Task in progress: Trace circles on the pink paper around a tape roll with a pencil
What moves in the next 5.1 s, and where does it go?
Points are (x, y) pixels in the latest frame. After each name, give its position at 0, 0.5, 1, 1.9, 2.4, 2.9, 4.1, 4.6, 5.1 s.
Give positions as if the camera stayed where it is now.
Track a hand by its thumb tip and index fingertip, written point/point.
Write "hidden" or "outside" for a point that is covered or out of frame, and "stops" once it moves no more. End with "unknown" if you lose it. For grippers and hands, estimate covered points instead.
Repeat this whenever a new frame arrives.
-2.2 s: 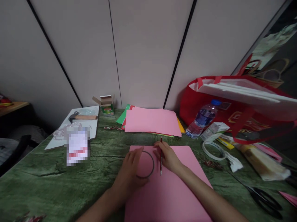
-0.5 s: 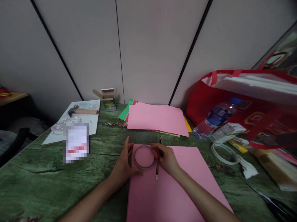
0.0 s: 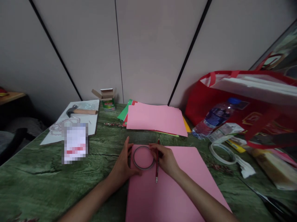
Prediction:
red pencil: (157, 160) (158, 159) (159, 161) (177, 143) (161, 131) (142, 132) (137, 134) (141, 132) (149, 132)
left hand: (141, 173)/(127, 137) (141, 172)/(128, 138) (141, 167)/(136, 145) (138, 168)/(147, 161) (141, 169)/(146, 166) (142, 170)/(148, 165) (141, 168)/(146, 165) (142, 167)/(146, 160) (142, 167)/(148, 161)
right hand: (152, 152)/(149, 150) (153, 152)/(150, 149) (153, 153)/(150, 151) (165, 134)/(161, 138) (151, 133)/(153, 138) (136, 138)/(135, 135) (135, 142)/(133, 137) (138, 139)/(136, 134) (144, 137)/(145, 135)

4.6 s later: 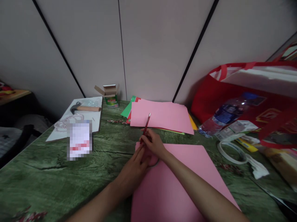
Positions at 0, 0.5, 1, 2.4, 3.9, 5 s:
red pencil: (145, 129) (153, 129) (168, 135) (180, 183) (177, 188) (158, 197)
left hand: (146, 165)/(151, 158) (146, 164)/(152, 159) (150, 163)/(157, 157) (155, 161)/(156, 157) (151, 159)/(158, 154) (147, 156)/(156, 155)
right hand: (142, 136)/(140, 131) (148, 134)/(149, 132) (159, 137)/(161, 136) (165, 167)/(164, 168) (163, 180)/(162, 179) (154, 191)/(146, 187)

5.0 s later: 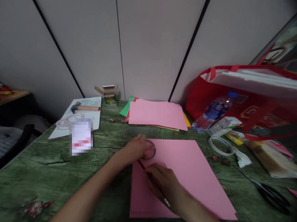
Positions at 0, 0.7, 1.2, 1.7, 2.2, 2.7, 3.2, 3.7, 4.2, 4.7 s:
thin tape roll: (146, 150) (146, 150) (146, 150) (146, 149) (146, 149) (146, 149) (146, 148) (148, 148) (169, 154) (169, 148)
red pencil: (154, 183) (171, 180) (153, 123) (130, 139) (132, 138) (152, 122) (186, 138) (191, 136) (196, 135) (195, 136)
left hand: (144, 150)/(152, 149) (145, 150)/(153, 149) (149, 155)/(151, 148) (146, 162)/(152, 149) (149, 162)/(152, 147) (149, 155)/(151, 149) (146, 167)/(152, 150) (146, 158)/(156, 136) (169, 168)/(169, 158) (165, 164)/(170, 161)
right hand: (150, 179)/(143, 175) (165, 177)/(156, 175) (151, 124)/(148, 120) (129, 142)/(125, 142) (130, 134)/(126, 135) (149, 122)/(151, 122) (186, 137)/(184, 138) (192, 134)/(189, 137) (195, 132)/(194, 135) (194, 133)/(193, 135)

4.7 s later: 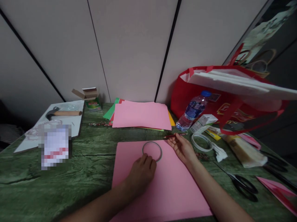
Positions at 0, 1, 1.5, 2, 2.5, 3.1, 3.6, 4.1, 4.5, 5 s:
red pencil: (177, 137) (174, 136) (166, 133) (157, 133) (147, 132) (140, 134) (138, 134) (148, 129) (160, 128) (170, 134)
left hand: (148, 169)/(153, 165) (152, 169)/(155, 164) (161, 172)/(159, 160) (162, 174)/(160, 159) (163, 179)/(160, 160) (164, 180)/(160, 160) (163, 180)/(160, 160) (164, 179)/(159, 160) (164, 179)/(161, 162) (162, 180)/(160, 169)
right hand: (175, 134)/(175, 136) (174, 135)/(172, 136) (165, 131)/(167, 133) (157, 130)/(158, 134) (146, 131)/(145, 130) (140, 134)/(136, 134) (138, 134)/(134, 134) (147, 128)/(145, 128) (157, 128)/(156, 127) (167, 134)/(166, 133)

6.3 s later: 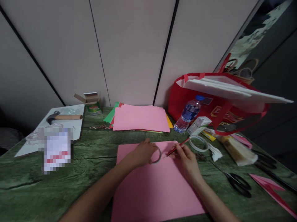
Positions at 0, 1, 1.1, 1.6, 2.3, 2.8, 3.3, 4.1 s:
red pencil: (177, 147) (183, 155) (183, 156) (182, 162) (163, 187) (154, 182) (170, 186) (198, 177)
left hand: (151, 159)/(157, 156) (151, 164)/(159, 157) (151, 164)/(159, 158) (151, 163)/(160, 159) (153, 160)/(158, 162) (151, 157)/(158, 159) (151, 162)/(158, 159) (150, 149)/(161, 144)
right hand: (177, 145)/(176, 147) (176, 155)/(176, 155) (175, 156)/(176, 156) (174, 162)/(176, 162) (157, 183)/(153, 184) (150, 175)/(143, 174) (164, 184)/(159, 181) (188, 177)/(186, 169)

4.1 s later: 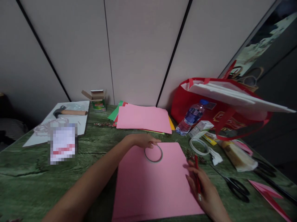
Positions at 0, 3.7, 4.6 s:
red pencil: (198, 178) hidden (162, 131)
left hand: (152, 148)/(163, 144) (159, 169)/(162, 161) (160, 170)/(162, 160)

